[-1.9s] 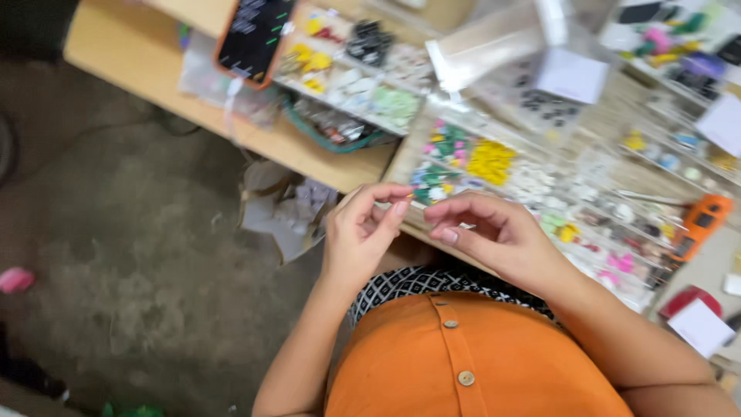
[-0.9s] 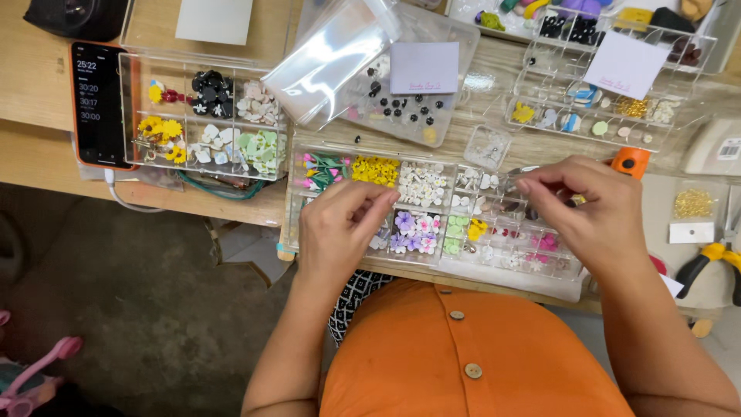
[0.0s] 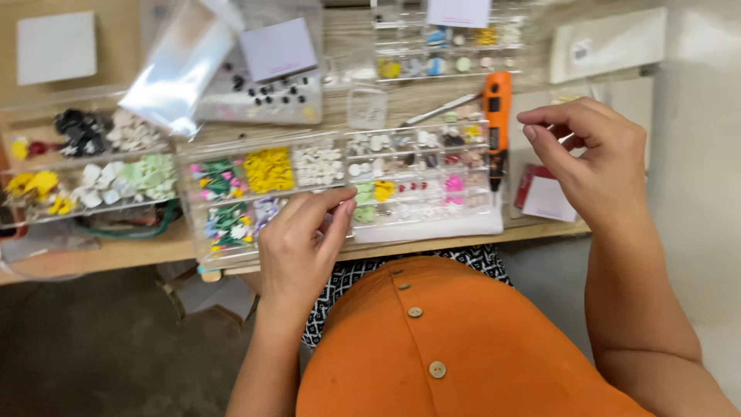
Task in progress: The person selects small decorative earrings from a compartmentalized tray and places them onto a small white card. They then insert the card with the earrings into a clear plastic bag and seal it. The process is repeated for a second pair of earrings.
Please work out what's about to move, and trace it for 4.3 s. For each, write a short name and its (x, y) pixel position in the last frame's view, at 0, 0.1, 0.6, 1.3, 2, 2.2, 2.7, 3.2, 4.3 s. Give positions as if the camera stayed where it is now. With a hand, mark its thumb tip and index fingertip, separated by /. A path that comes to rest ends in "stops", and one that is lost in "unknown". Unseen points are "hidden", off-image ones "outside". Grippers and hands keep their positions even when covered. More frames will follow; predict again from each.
small white earring display card: (549, 199) (549, 199) (554, 197) (433, 228) (337, 203) (310, 188) (304, 188) (301, 191) (366, 184)
small white earring: hidden hidden hidden hidden hidden hidden hidden (360, 138) (371, 194)
left hand: (348, 203)/(353, 194) (369, 205)/(374, 195) (390, 213)/(392, 205) (419, 225)/(417, 219) (307, 201)/(309, 204) (283, 200)/(284, 199) (280, 200)/(275, 191) (276, 198)/(273, 184) (347, 196)/(349, 165)
right hand: (535, 124)/(523, 120) (561, 142)/(553, 135) (552, 221)/(562, 176) (441, 254)/(435, 222) (376, 156)/(372, 151) (382, 146)/(381, 141) (358, 142)/(355, 131) (361, 140)/(360, 132) (377, 189)/(373, 186)

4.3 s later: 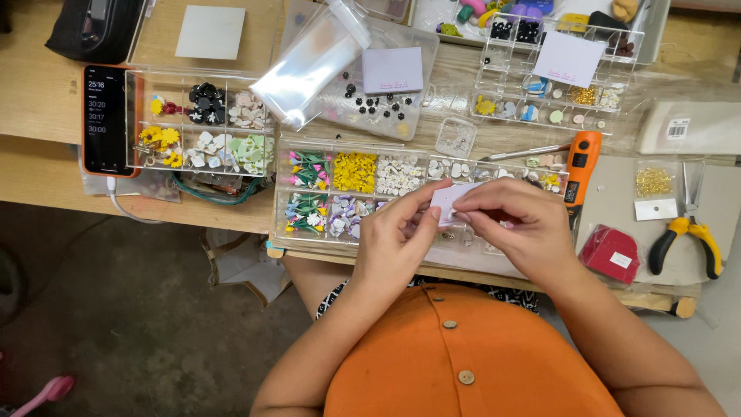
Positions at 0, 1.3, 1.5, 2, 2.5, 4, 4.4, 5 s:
small white earring display card: (453, 204) (446, 216) (451, 218) (445, 226) (385, 195) (414, 208) (451, 223) (452, 231)
small white earring: (455, 214) (449, 224) (445, 226) (407, 212) (370, 198) (399, 209) (436, 223) (436, 232)
small white earring: hidden hidden hidden hidden hidden (502, 202) (468, 229) (469, 235)
left hand: (433, 211)/(442, 183) (436, 222)/(446, 201) (438, 225)/(440, 206) (430, 230)/(434, 218) (367, 201)/(370, 182) (397, 211)/(399, 195) (431, 226)/(434, 208) (435, 233)/(439, 217)
right hand: (462, 211)/(461, 207) (459, 222)/(464, 208) (451, 225)/(453, 220) (439, 246)/(442, 237) (464, 168)/(459, 164) (509, 204)/(512, 192) (476, 230)/(478, 223) (478, 233)/(479, 226)

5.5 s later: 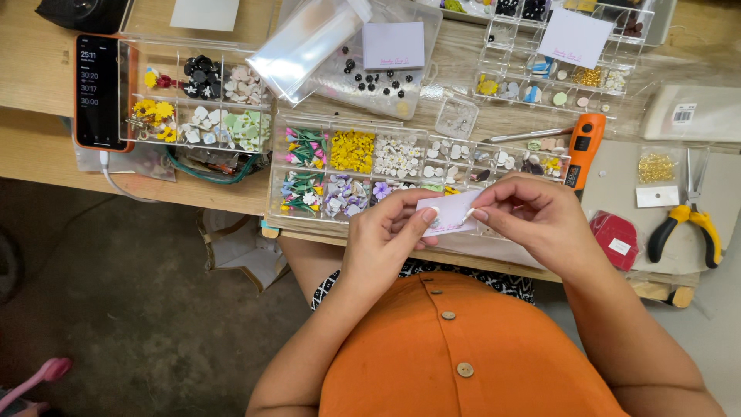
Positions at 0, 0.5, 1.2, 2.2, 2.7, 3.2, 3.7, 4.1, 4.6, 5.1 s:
small white earring display card: (448, 213) (395, 186) (380, 166) (390, 169) (393, 171) (394, 174) stops
small white earring: (433, 212) (380, 191) (364, 171) (375, 173) (380, 176) stops
small white earring: (468, 214) (408, 185) (394, 165) (403, 168) (408, 171) (409, 173) stops
left hand: (429, 213)/(437, 197) (374, 191)/(379, 173) (360, 170)/(365, 157) (371, 172)/(375, 158) (375, 175)/(380, 161) (377, 178)/(381, 164) stops
right hand: (476, 214)/(479, 206) (481, 168)/(474, 158) (489, 151)/(473, 144) (472, 162)/(468, 142) (471, 168)/(466, 144) (467, 175)/(460, 170) (460, 171)/(463, 153) (458, 178)/(462, 161) (454, 176)/(458, 157) (459, 173)/(465, 162)

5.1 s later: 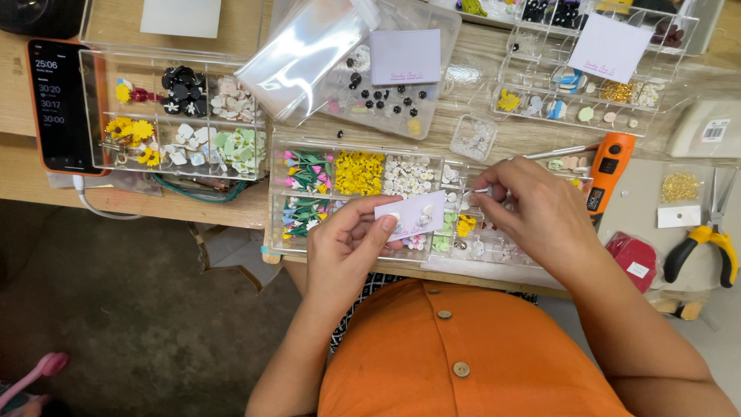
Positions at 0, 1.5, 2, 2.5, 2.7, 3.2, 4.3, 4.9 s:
small white earring display card: (410, 215) (495, 275) (505, 290) (526, 293) (512, 277) (393, 214) (377, 197) (378, 200)
small white earring: (395, 219) (485, 272) (490, 288) (507, 286) (490, 273) (372, 217) (356, 203) (356, 205)
small white earring: (426, 214) (508, 277) (522, 292) (543, 298) (527, 281) (412, 215) (397, 200) (397, 200)
left hand: (390, 221)/(395, 202) (482, 278)/(483, 257) (519, 301)/(510, 276) (538, 295)/(530, 284) (523, 279)/(521, 262) (406, 212)/(400, 201) (392, 198)/(387, 187) (395, 201)/(390, 191)
right hand: (477, 200)/(482, 187) (510, 283)/(514, 278) (527, 298)/(529, 294) (555, 291)/(552, 294) (543, 275)/(546, 274) (505, 153)/(509, 148) (486, 136)/(485, 129) (470, 134)/(471, 133)

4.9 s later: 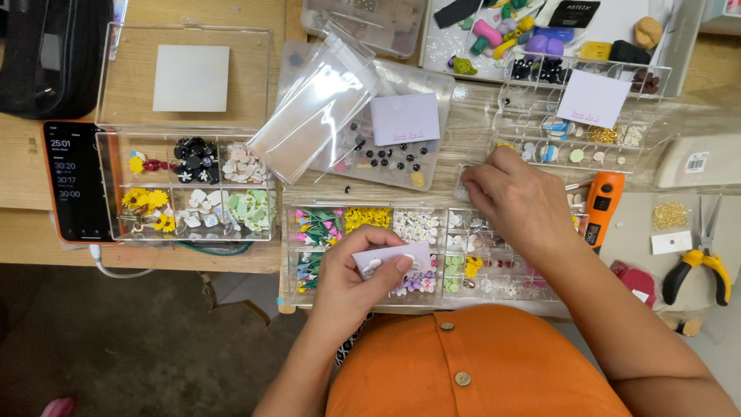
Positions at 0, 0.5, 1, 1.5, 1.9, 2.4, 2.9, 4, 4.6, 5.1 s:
small white earring display card: (393, 261) (391, 266) (423, 282) (501, 319) (507, 327) (517, 336) (503, 328) (413, 243) (419, 249) (420, 249)
small white earring: (372, 266) (371, 273) (412, 285) (472, 318) (483, 330) (489, 337) (479, 325) (394, 244) (399, 249) (401, 249)
small white earring: (410, 259) (408, 266) (450, 284) (512, 329) (528, 339) (534, 348) (523, 341) (428, 244) (433, 249) (435, 250)
left hand: (408, 261)/(403, 251) (406, 268)/(400, 259) (449, 286)/(449, 276) (513, 321)/(515, 318) (525, 336)/(525, 331) (532, 345)/(526, 334) (519, 338)/(510, 323) (417, 246)/(414, 224) (422, 255)/(421, 233) (423, 254)/(422, 234)
right hand: (470, 183)/(472, 181) (473, 181)/(478, 180) (502, 197)/(502, 197) (529, 300)/(523, 296) (541, 318)/(532, 313) (540, 331)/(532, 328) (529, 329)/(519, 328) (477, 181)/(479, 179) stops

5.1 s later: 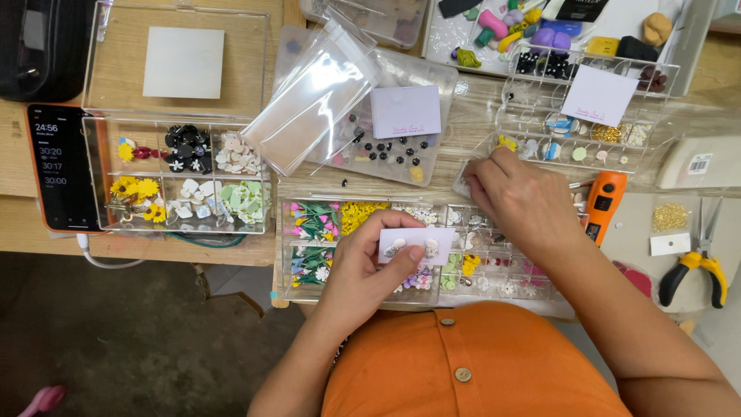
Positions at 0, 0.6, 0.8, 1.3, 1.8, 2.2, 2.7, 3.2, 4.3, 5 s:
small white earring display card: (416, 246) (416, 249) (417, 250) (419, 252) (416, 251) (418, 248) (426, 248) (496, 304) (521, 383) (500, 381)
small white earring: (431, 247) (430, 250) (431, 251) (435, 255) (431, 253) (433, 250) (439, 250) hidden (536, 402) (505, 398)
left hand: (419, 251)/(417, 230) (418, 254)/(417, 233) (418, 257)/(419, 236) (419, 259)/(420, 238) (418, 257)/(419, 237) (420, 254)/(421, 235) (402, 238)/(425, 228) (483, 310)/(480, 295) (502, 381)/(497, 364) (478, 369)/(469, 354)
right hand: (472, 173)/(478, 176) (485, 175)/(481, 174) (487, 178)/(488, 181) (478, 183)/(477, 181) (476, 175)/(477, 175) (470, 178)/(471, 177) (484, 180)/(487, 171) (515, 258)/(507, 256) (513, 361)/(507, 355) (492, 354)/(484, 344)

